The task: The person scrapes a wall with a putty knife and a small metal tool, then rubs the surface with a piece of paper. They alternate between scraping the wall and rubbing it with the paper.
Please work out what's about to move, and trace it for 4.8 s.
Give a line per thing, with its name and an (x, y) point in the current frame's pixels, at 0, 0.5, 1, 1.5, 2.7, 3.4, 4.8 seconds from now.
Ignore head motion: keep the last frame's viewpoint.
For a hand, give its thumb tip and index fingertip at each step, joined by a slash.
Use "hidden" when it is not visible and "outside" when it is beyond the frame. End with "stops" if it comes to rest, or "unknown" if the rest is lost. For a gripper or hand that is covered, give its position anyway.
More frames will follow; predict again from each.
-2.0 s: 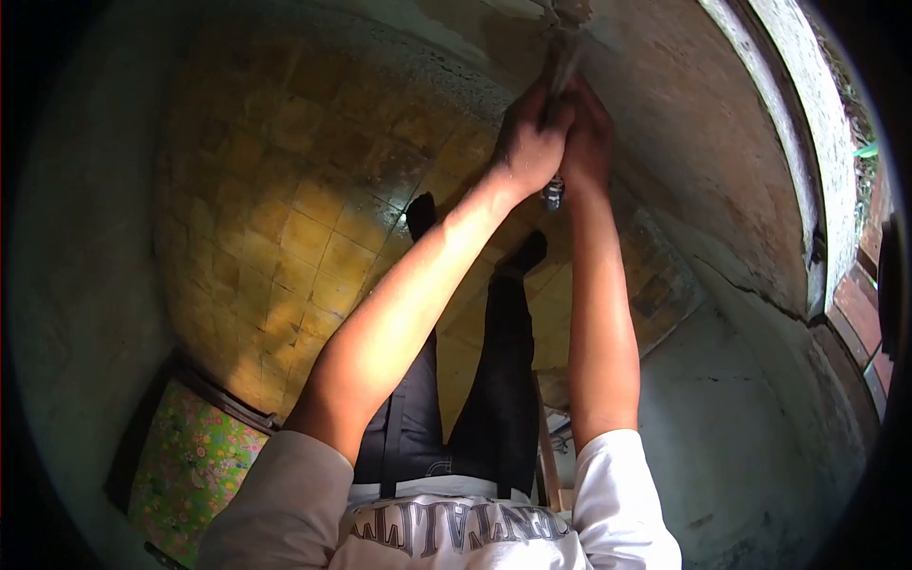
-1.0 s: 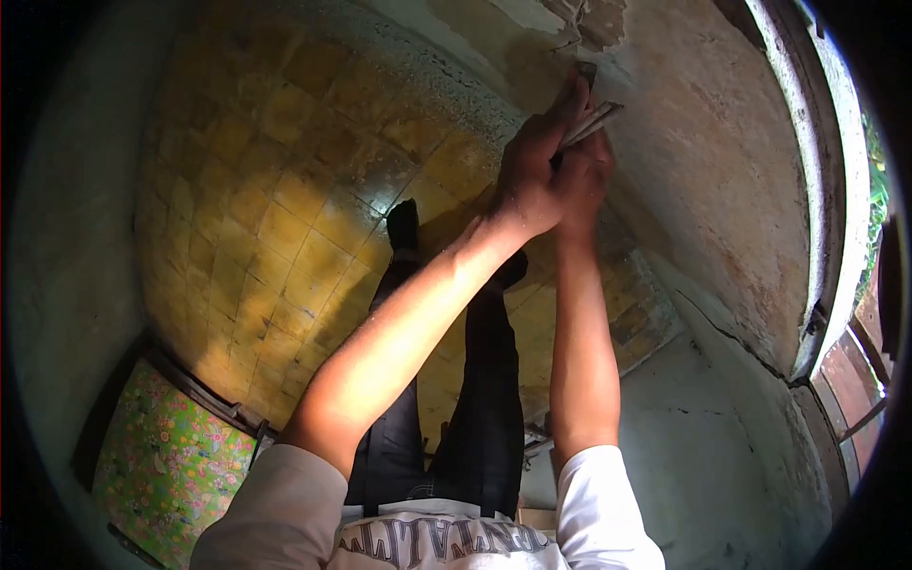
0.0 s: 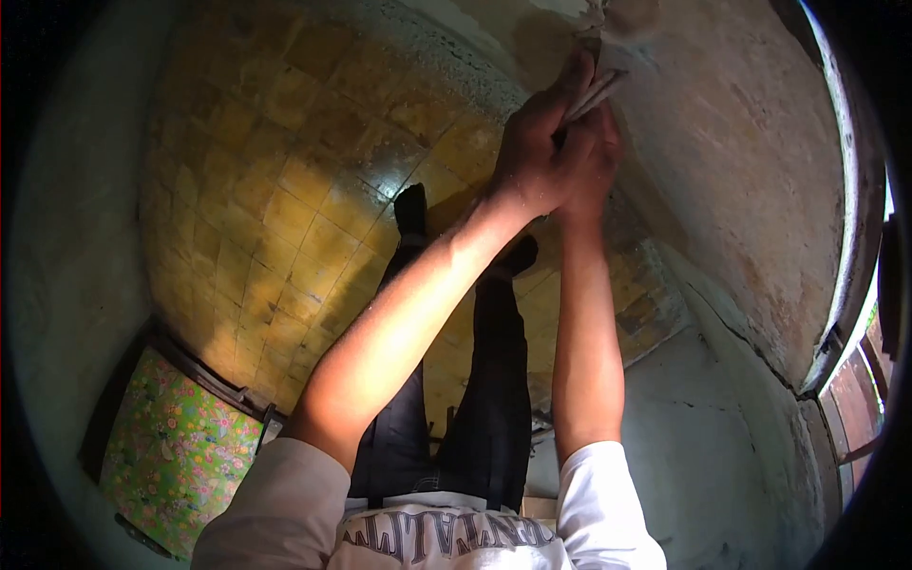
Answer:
putty knife with patterned handle: (586, 71) (577, 120) (581, 80) (573, 60) (580, 61) (577, 57) (562, 37)
folded piece of sandpaper: (594, 95) (549, 61) (548, 52) (539, 33) (549, 34) (547, 35) (522, 28)
left hand: (582, 121)/(581, 59) (573, 98)/(589, 107) (570, 70)/(580, 96) (563, 61)/(564, 86) (562, 61)/(561, 84) (563, 63)/(564, 82) (546, 23)/(563, 56)
right hand: (581, 106)/(572, 78) (592, 136)/(610, 113) (556, 138)/(548, 138) (517, 119)/(512, 115) (514, 126)/(511, 125) unknown

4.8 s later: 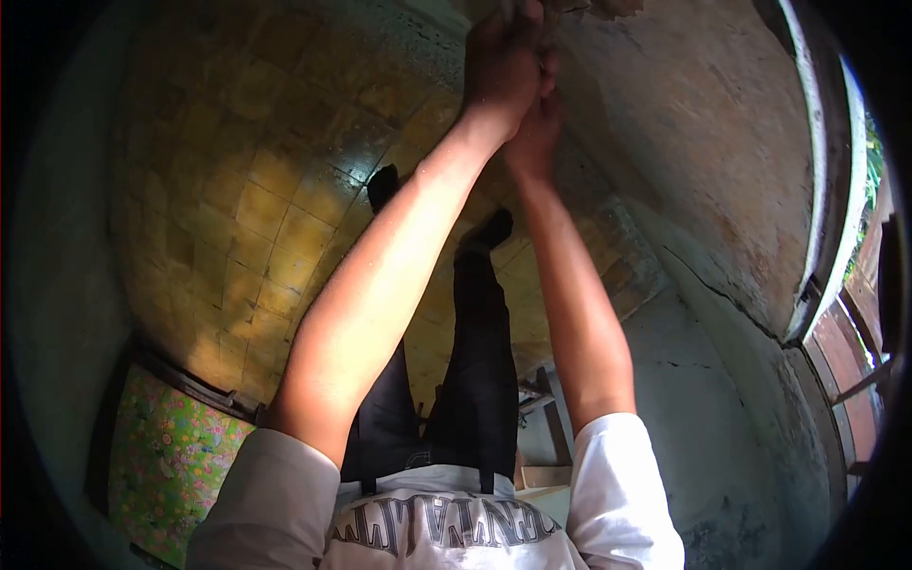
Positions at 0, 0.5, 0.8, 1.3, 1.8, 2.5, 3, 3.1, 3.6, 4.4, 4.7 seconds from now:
putty knife with patterned handle: (546, 17) (574, 60) (578, 57) (577, 53) (578, 65) (593, 81) (578, 98) (580, 92) (597, 63) (597, 70) (589, 59)
folded piece of sandpaper: (509, 9) (540, 28) (546, 24) (541, 17) (542, 26) (564, 41) (522, 34) (535, 50) (582, 66) (584, 60) (575, 47)
left hand: (533, 4)/(547, 35) (566, 44)/(568, 79) (571, 37)/(574, 76) (571, 35)/(572, 71) (568, 35)/(580, 75) (586, 56)/(590, 97) (561, 61)/(568, 66) (562, 69)/(555, 44) (591, 101)/(594, 81) (600, 94)/(591, 53) (596, 88)/(585, 55)
right hand: (531, 70)/(507, 84) (554, 117)/(535, 122) (557, 120)/(550, 113) (549, 113)/(541, 111) (576, 125)/(563, 124) (570, 143)/(564, 129) (584, 131)/(582, 91) (585, 132)/(582, 90) (587, 132)/(585, 97) (595, 133)/(589, 92) (596, 131)/(589, 87)

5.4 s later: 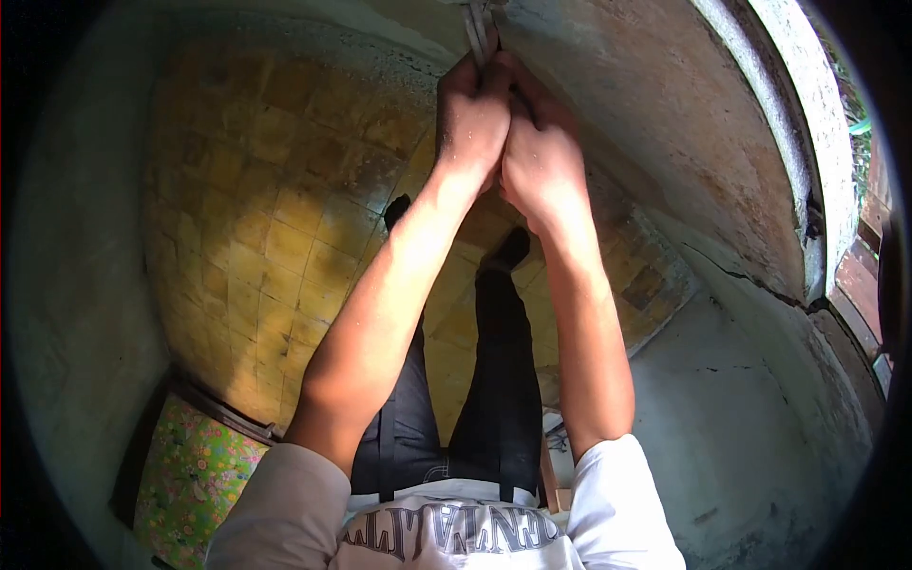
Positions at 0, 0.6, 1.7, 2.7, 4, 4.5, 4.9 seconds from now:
folded piece of sandpaper: (479, 33) (473, 26) (494, 44) (483, 37) stops
left hand: (508, 64)/(508, 45) (499, 58)/(501, 48) (509, 69)/(518, 85) (501, 60)/(506, 49) (493, 55)/(503, 76) stops

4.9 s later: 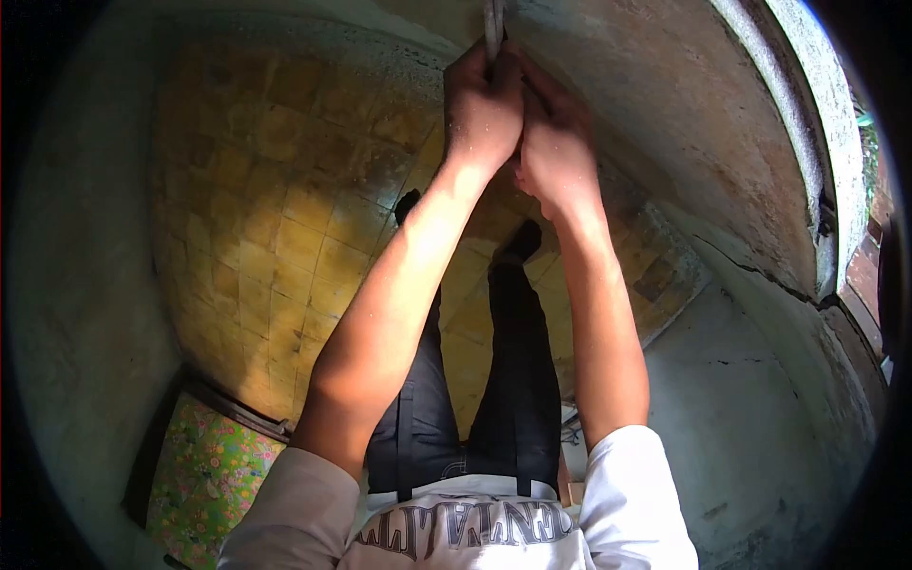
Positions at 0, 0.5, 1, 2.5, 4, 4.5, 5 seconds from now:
putty knife with patterned handle: (506, 37) (510, 32) (537, 45) (507, 25) (536, 88) (552, 90) (563, 101)
folded piece of sandpaper: (493, 28) (495, 27) (521, 33) (491, 19) (490, 21) (501, 18) (511, 18)
left hand: (510, 51)/(516, 75) (518, 55)/(524, 52) (549, 64)/(537, 37) (513, 51)/(518, 54) (529, 45)/(520, 18) (536, 46)/(547, 45) (545, 50)/(541, 34)
right hand: (523, 94)/(511, 61) (532, 97)/(524, 62) (560, 108)/(546, 66) (531, 93)/(517, 59) (547, 118)/(536, 81) (571, 122)/(561, 87) (583, 124)/(574, 90)

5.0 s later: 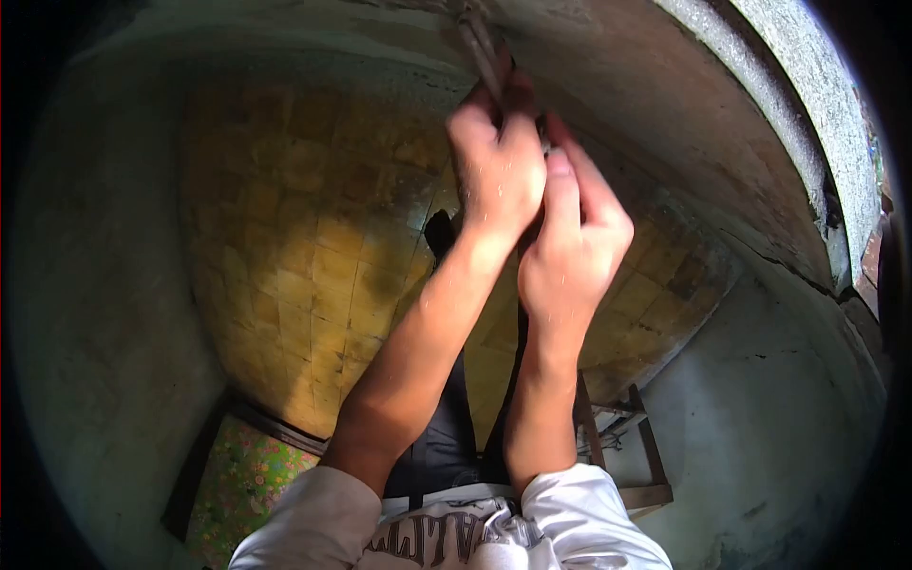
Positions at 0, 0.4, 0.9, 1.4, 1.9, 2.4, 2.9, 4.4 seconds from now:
putty knife with patterned handle: (543, 131) (550, 120) (533, 124) (520, 108) (533, 111) (548, 114) (514, 109) (540, 128)
folded piece of sandpaper: (483, 54) (489, 51) (467, 52) (466, 53) (479, 59) (488, 64) (453, 48) (510, 82)
left hand: (519, 83)/(517, 64) (519, 78)/(536, 81) (506, 70)/(520, 70) (499, 70)/(515, 83) (498, 67)/(504, 68) (534, 73)/(522, 69) (493, 69)/(499, 63) (526, 96)/(533, 118)
right hand: (560, 155)/(552, 119) (572, 148)/(560, 116) (557, 149)/(546, 117) (544, 137)/(535, 113) (556, 146)/(546, 122) (580, 155)/(562, 129) (541, 149)/(529, 121) (548, 154)/(544, 121)

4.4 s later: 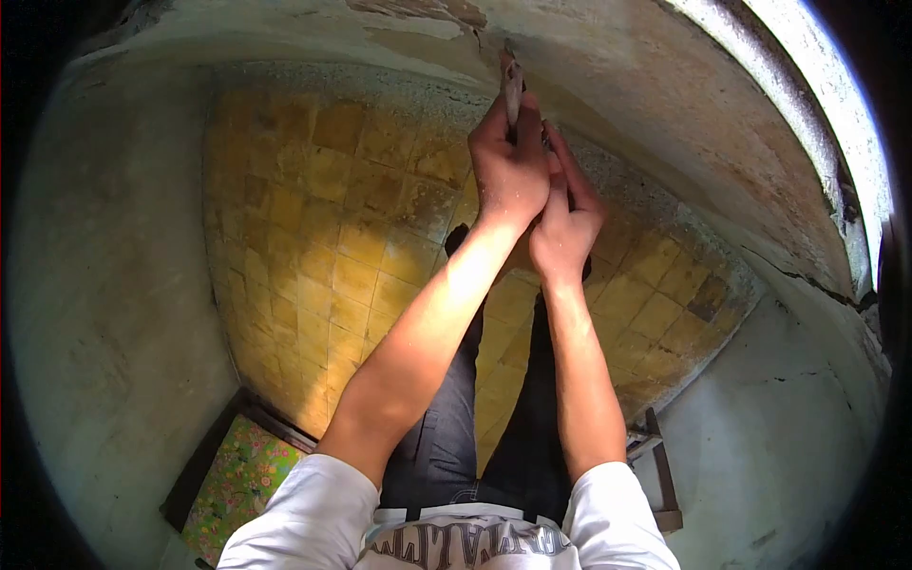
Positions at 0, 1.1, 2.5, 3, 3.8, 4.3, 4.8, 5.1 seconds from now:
putty knife with patterned handle: (543, 131) (527, 113) (523, 108) (549, 127) (526, 113) (516, 105) (528, 119) (535, 121)
folded piece of sandpaper: (512, 85) (480, 64) (478, 69) (501, 83) (473, 67) (464, 64) (472, 66) (475, 65)
left hand: (528, 99)/(536, 121) (512, 81)/(505, 60) (498, 72)/(514, 86) (525, 87)/(540, 92) (505, 75)/(501, 53) (504, 72)/(494, 52) (502, 80)/(513, 69) (510, 79)/(519, 68)
right hand: (552, 157)/(548, 125) (548, 141)/(544, 114) (539, 130)/(535, 102) (570, 155)/(563, 122) (546, 134)/(538, 106) (536, 128)/(529, 104) (549, 145)/(544, 114) (564, 145)/(554, 114)

